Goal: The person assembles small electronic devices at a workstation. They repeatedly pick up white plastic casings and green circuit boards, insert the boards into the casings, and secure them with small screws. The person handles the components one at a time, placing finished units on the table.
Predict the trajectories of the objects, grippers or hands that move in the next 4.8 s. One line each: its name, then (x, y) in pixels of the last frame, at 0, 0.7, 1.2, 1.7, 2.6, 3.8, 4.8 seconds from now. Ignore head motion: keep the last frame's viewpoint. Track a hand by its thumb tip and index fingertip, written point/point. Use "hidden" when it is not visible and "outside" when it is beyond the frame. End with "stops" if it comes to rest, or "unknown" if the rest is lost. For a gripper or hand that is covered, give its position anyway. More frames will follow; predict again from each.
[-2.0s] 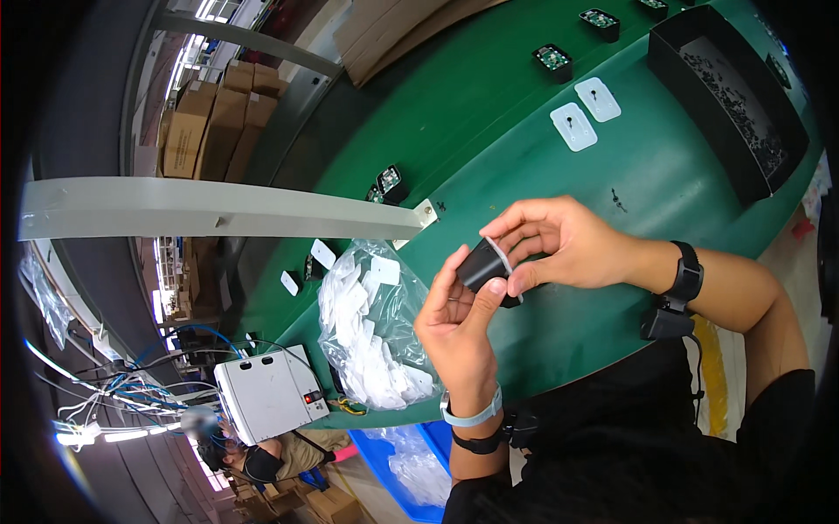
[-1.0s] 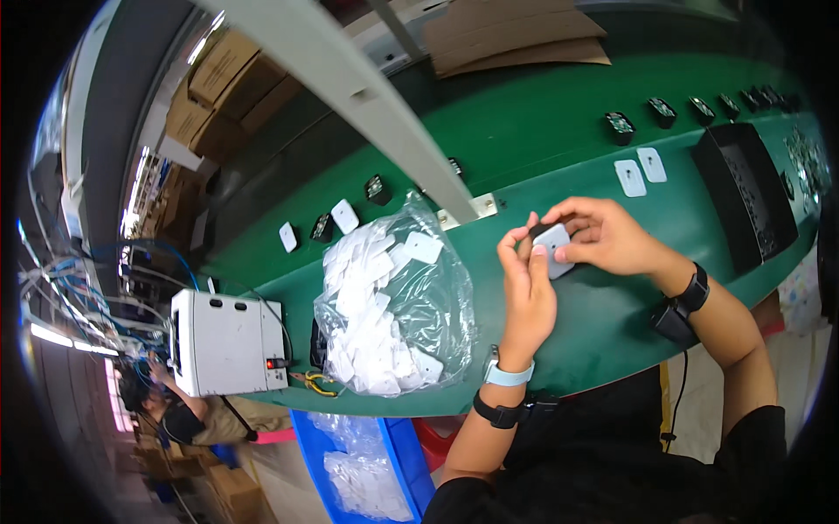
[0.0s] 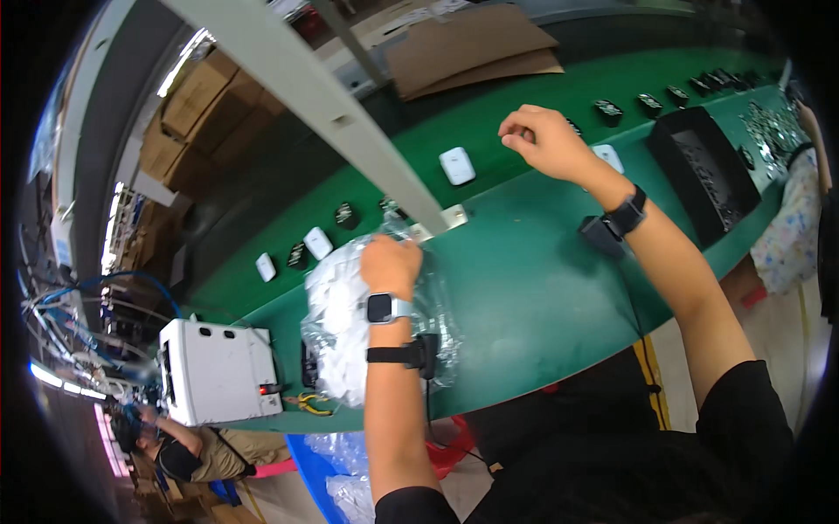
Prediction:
white plastic cover: (398, 258) (391, 257) (545, 229) (549, 236) (545, 235) (548, 241) (566, 223)
black housing with circuit board: (298, 255) (298, 255) (298, 255) (298, 255) (298, 255) (298, 255) (259, 273)
left hand: (410, 241)/(387, 248) (404, 259)/(381, 244) (547, 246)/(521, 206) (537, 247)/(533, 223) (548, 250)/(545, 227) (548, 246)/(550, 238) (270, 267)/(258, 266)
right hand: (511, 139)/(510, 137) (627, 234)/(627, 234) (569, 231)/(576, 222) (568, 241)/(577, 231) (565, 239)/(573, 235) (559, 241)/(553, 230) (590, 227)/(547, 205)

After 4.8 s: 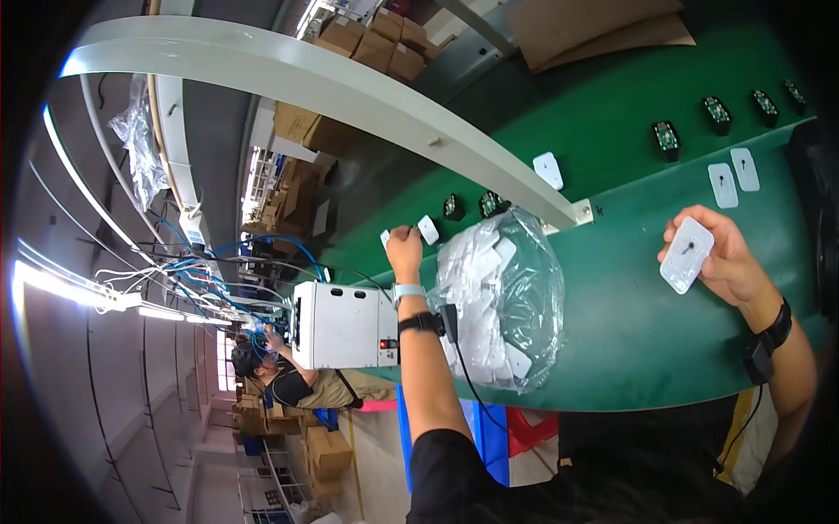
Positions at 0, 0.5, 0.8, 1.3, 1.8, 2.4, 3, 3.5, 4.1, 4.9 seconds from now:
white plastic cover: (686, 254) (707, 233) (699, 251) (684, 262) (678, 258) (679, 249) (675, 256) (671, 264) (603, 161) (597, 173)
black housing with circuit board: (405, 232) (380, 234) (510, 272) (647, 260) (658, 256) (654, 239) (675, 282) (684, 282) (619, 137) hidden
white plastic cover: (516, 360) (516, 360) (516, 360) (516, 360) (516, 360) (516, 360) (516, 360) (516, 360) (524, 346) (537, 322)
small black pin: (688, 248) (706, 232) (690, 245) hidden hidden hidden hidden hidden hidden hidden
left hand: (414, 229)/(403, 227) (385, 234)/(376, 233) (507, 293)/(488, 256) (649, 269)/(641, 231) (657, 271)/(653, 230) (654, 253)/(657, 248) (662, 251)/(662, 229) (663, 253)/(662, 226) (553, 344)/(557, 333) (554, 330)/(533, 297)
right hand: (708, 268)/(675, 223) (726, 252)/(691, 212) (701, 260)/(674, 219) (679, 272)/(662, 231) (676, 280)/(659, 239) (666, 273)/(674, 225) (676, 268)/(668, 231) (678, 264)/(673, 230) (620, 151)/(611, 132) (760, 250)/(756, 244)

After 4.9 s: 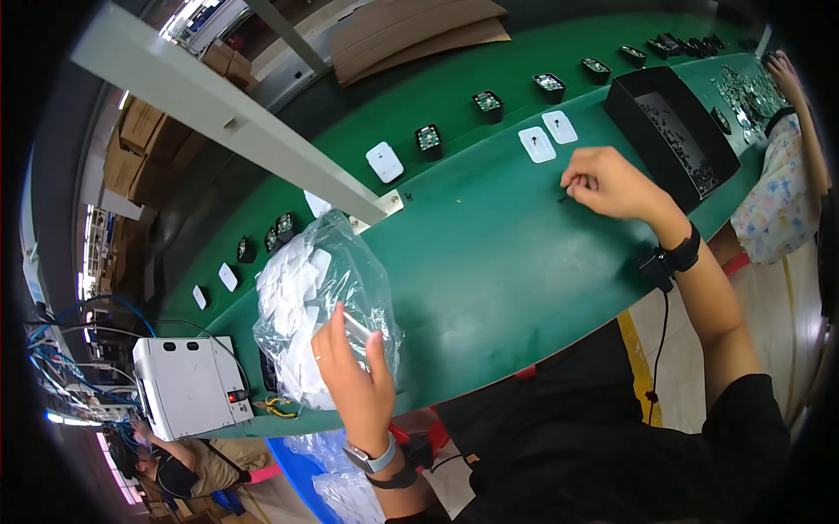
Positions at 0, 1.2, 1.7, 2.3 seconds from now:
white plastic cover: (357, 330) (465, 217) (468, 217) (478, 223)
small black pin: (564, 198) (471, 213) (470, 216) (476, 222)
left hand: (378, 333)/(344, 306) (478, 220)/(466, 202) (472, 221)/(473, 211) (467, 230)/(478, 216)
right hand: (579, 190)/(572, 187) (482, 211)/(487, 203) (480, 211)/(470, 197) (490, 250)/(454, 201)

